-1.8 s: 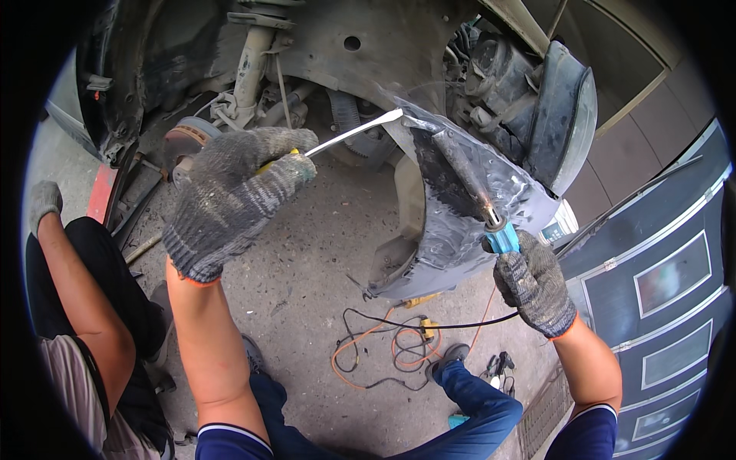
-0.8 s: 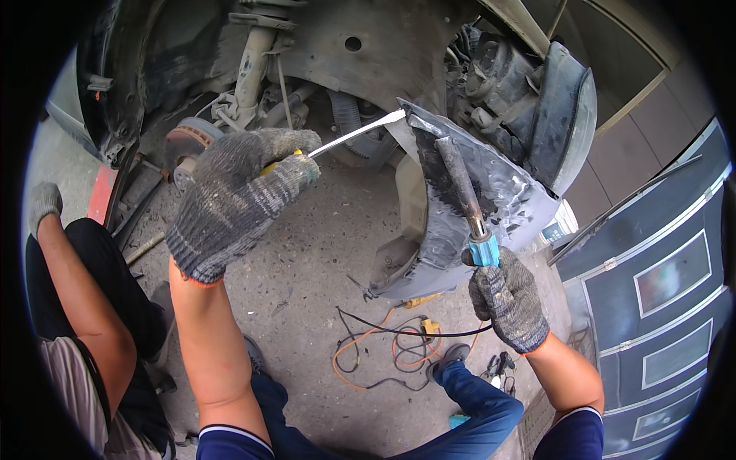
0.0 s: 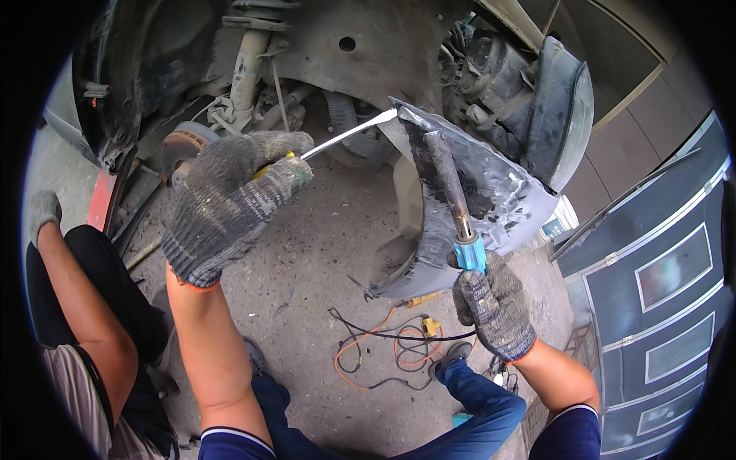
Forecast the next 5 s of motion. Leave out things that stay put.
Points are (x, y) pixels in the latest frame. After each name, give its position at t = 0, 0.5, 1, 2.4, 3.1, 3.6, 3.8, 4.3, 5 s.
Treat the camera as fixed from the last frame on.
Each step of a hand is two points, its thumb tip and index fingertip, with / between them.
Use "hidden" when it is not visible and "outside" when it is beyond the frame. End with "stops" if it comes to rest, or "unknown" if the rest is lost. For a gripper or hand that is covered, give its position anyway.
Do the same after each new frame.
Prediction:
soldering iron with blue handle: (463, 229) (462, 232) hidden (446, 245) (445, 253) (443, 255) (430, 242) (433, 245) (434, 251)

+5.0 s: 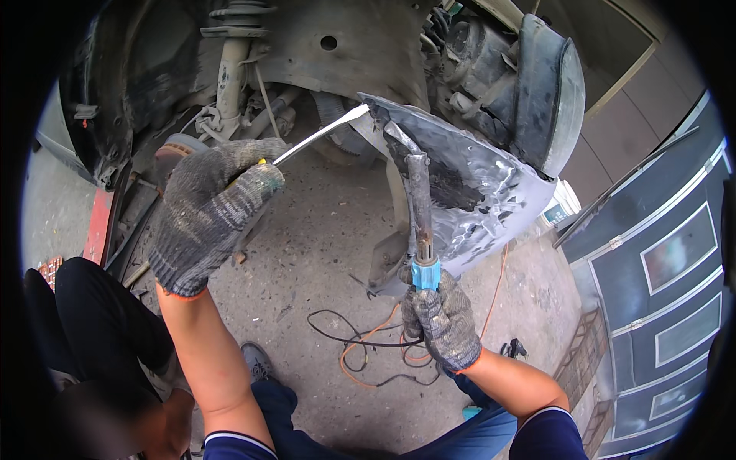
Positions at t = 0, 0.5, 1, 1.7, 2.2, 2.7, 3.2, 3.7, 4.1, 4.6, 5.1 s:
soldering iron with blue handle: (424, 247) (416, 243) (428, 255) (416, 242) (416, 241) (421, 244) (429, 253) (429, 260) (426, 260) (428, 265) (420, 263)
right hand: (417, 288)/(409, 286) (409, 289)/(401, 279) (419, 295)/(411, 291) (410, 291)/(402, 282) (405, 290)/(400, 280) (410, 290)/(403, 283) (413, 296)/(406, 288) (417, 300)/(406, 293) (411, 301)/(405, 294) (414, 307)/(407, 297) (407, 307)/(401, 295)

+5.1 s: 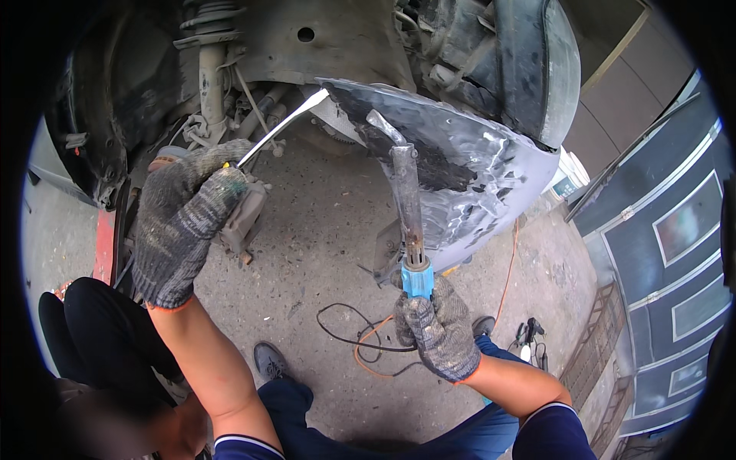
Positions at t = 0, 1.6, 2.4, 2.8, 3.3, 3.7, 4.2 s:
flathead screwdriver with yellow handle: (251, 153) (244, 156) (238, 162) (249, 162) (243, 164) (255, 167) (264, 158)
soldering iron with blue handle: (414, 251) (431, 338) (400, 379) (419, 361) (424, 365) (424, 368) (458, 316)
left hand: (234, 183)/(237, 151) (231, 173)/(228, 184) (229, 183)/(226, 172) (235, 194)/(237, 165) (230, 197)/(234, 162) (240, 192)/(241, 166) (251, 186)/(252, 157)
right hand: (403, 299)/(398, 286) (425, 365)/(426, 354) (404, 400)/(409, 395) (427, 386)/(420, 383) (430, 391)/(421, 382) (431, 393)/(420, 385) (452, 354)/(440, 339)

